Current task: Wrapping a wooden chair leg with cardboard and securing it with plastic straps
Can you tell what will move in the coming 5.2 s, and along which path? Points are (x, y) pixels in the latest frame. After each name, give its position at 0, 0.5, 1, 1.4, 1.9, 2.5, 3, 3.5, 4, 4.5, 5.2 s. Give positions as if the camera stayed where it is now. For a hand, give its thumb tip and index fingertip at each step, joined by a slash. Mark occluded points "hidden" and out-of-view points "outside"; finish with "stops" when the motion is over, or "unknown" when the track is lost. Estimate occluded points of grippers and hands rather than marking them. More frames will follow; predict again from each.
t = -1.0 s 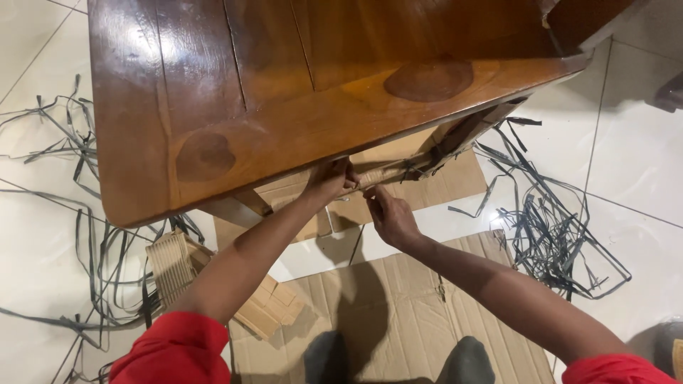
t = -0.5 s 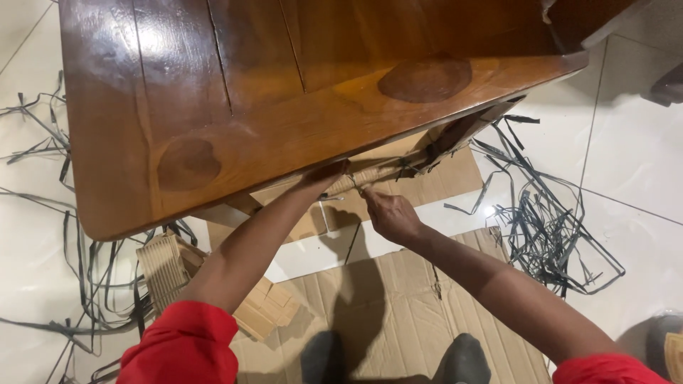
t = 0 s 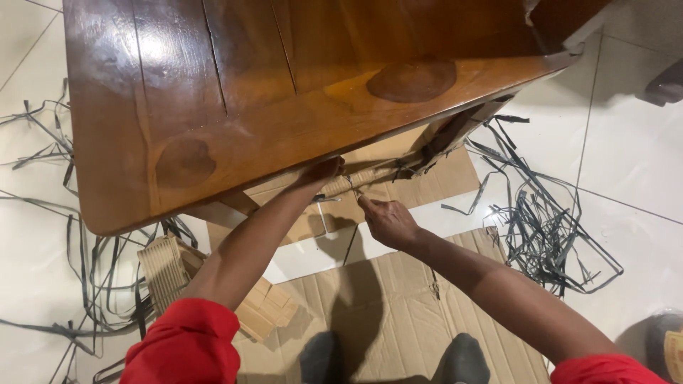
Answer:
left hand: (337, 149)/(344, 159) (340, 156)/(338, 162) (346, 182)/(337, 183) (346, 180)/(341, 182) (350, 183)/(345, 182) (351, 182)/(347, 182) (349, 185)/(346, 183) (346, 184)/(347, 180) (348, 187)/(347, 183) (346, 193)/(347, 190) (321, 171)/(329, 169)
right hand: (371, 211)/(355, 191) (370, 212)/(358, 198) (366, 216)/(364, 216) (364, 218)/(363, 218) (371, 203)/(361, 200) (357, 197)/(354, 196) (359, 189)/(358, 187) (353, 187)/(357, 184) (353, 191)/(354, 195) (353, 191)/(356, 197) (369, 212)/(369, 215)

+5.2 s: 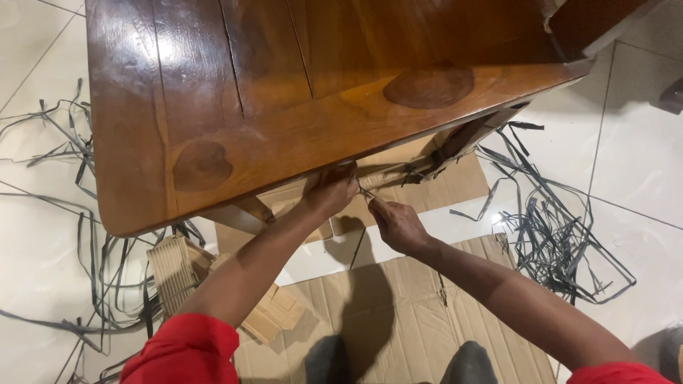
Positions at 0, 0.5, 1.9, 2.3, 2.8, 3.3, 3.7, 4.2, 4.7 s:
wooden chair: (318, 98) (318, 98) (318, 98) (323, 104) (330, 63) (344, 38) (380, 43) (411, 68) (424, 76)
left hand: (326, 170)/(334, 169) (344, 182)/(343, 179) (256, 225)/(238, 218) (259, 223)/(228, 202) (272, 192)/(246, 171) (296, 164)/(282, 156) (356, 179)/(332, 183) (373, 217)/(351, 192) (301, 299)/(295, 286)
right hand: (374, 211)/(373, 213) (384, 225)/(388, 229) (446, 155)/(470, 150) (434, 146)/(456, 141) (426, 117)/(465, 108) (442, 78)/(477, 71) (466, 111)/(475, 85) (414, 208)/(412, 201) (389, 272)/(389, 270)

